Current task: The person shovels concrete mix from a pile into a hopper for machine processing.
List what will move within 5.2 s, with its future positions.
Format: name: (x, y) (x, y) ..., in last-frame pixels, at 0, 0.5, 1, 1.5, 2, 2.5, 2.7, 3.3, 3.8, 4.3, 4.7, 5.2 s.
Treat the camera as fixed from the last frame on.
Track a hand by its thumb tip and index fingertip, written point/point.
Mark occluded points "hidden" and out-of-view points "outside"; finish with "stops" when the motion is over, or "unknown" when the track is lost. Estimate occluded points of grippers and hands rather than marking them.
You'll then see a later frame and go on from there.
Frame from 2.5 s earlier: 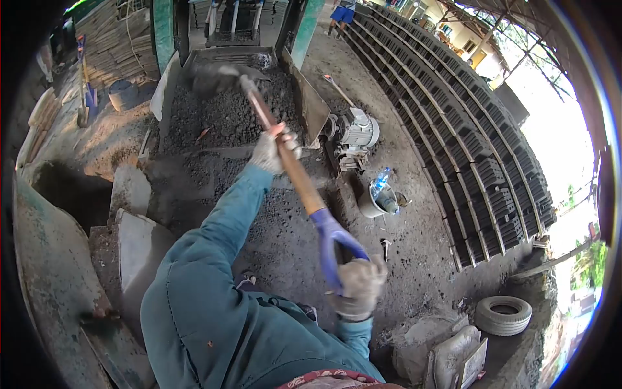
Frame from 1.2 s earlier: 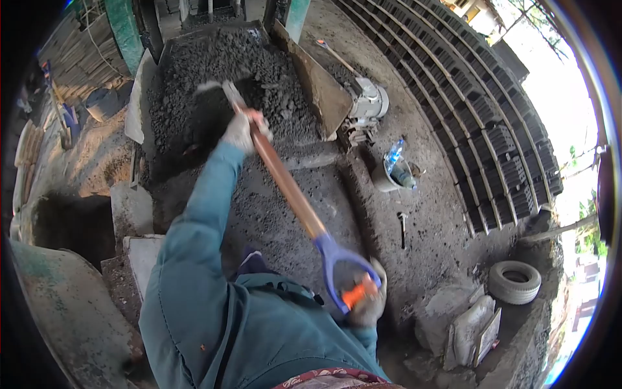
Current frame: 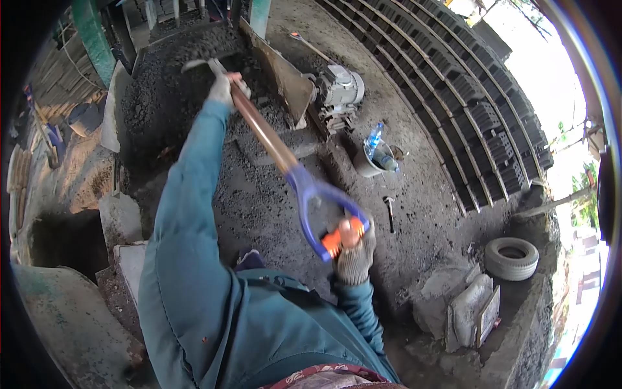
shovel with wooden shaft and blue D-handle: (251, 115) (325, 179) (265, 245) (162, 119) (268, 175) (261, 295) (259, 278) (229, 172) (249, 176) (227, 186) (240, 210) (293, 212)
left hand: (241, 77)/(238, 83) (287, 113)/(302, 133) (218, 197)/(266, 197) (170, 89)/(174, 96) (268, 206)/(269, 205) (260, 291)/(255, 288) (251, 264)/(247, 264) (205, 162)/(207, 164) (262, 175)/(262, 179) (243, 189)/(243, 192) (238, 210)/(241, 215) (289, 213)/(292, 220)
right hand: (353, 230)/(352, 222) (530, 309)/(539, 295) unknown

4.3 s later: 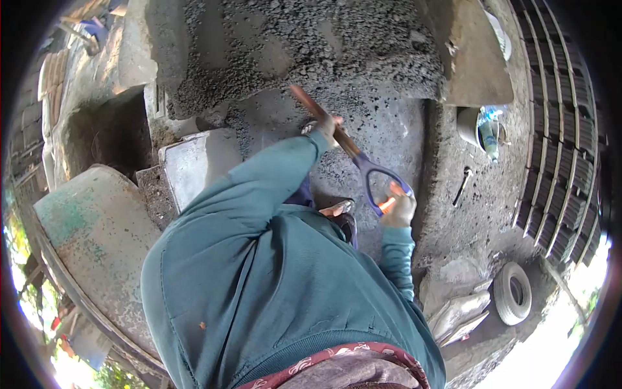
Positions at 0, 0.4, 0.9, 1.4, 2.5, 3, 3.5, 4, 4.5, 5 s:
shovel with wooden shaft and blue D-handle: (321, 116) (333, 169) (388, 176) (406, 146) (399, 146) (391, 131) (384, 132) (383, 116) (398, 132) (398, 123)
left hand: (338, 117)/(336, 120) (325, 147)/(327, 154) (380, 165)/(380, 174) (396, 131)/(395, 139) (389, 127)/(385, 131) (380, 116)/(377, 117) (373, 120)/(370, 120) (371, 100)/(368, 102) (388, 120)/(383, 119) (386, 109)/(383, 107)
right hand: (392, 184)/(394, 182) (387, 247)/(392, 232) (392, 267)/(400, 258) (408, 219)/(419, 212) (410, 210)/(419, 200) (403, 196)/(414, 187) (401, 202)/(408, 192) (398, 179)/(407, 173) (411, 204)/(419, 193) (411, 191)/(420, 181)

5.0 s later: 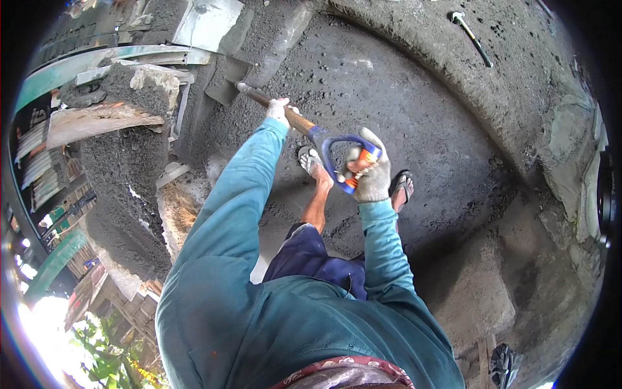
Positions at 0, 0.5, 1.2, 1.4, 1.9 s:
shovel with wooden shaft and blue D-handle: (280, 110) (268, 122) (307, 145) (380, 176) (321, 163)
left hand: (285, 98)/(282, 100) (274, 110)/(273, 114) (319, 136)/(318, 140) (407, 185)/(404, 185) (331, 147)/(331, 154)
right hand: (350, 166)/(361, 132) (344, 172)/(352, 138) (396, 214)/(406, 194) (461, 268)/(465, 257) (379, 251)/(393, 225)

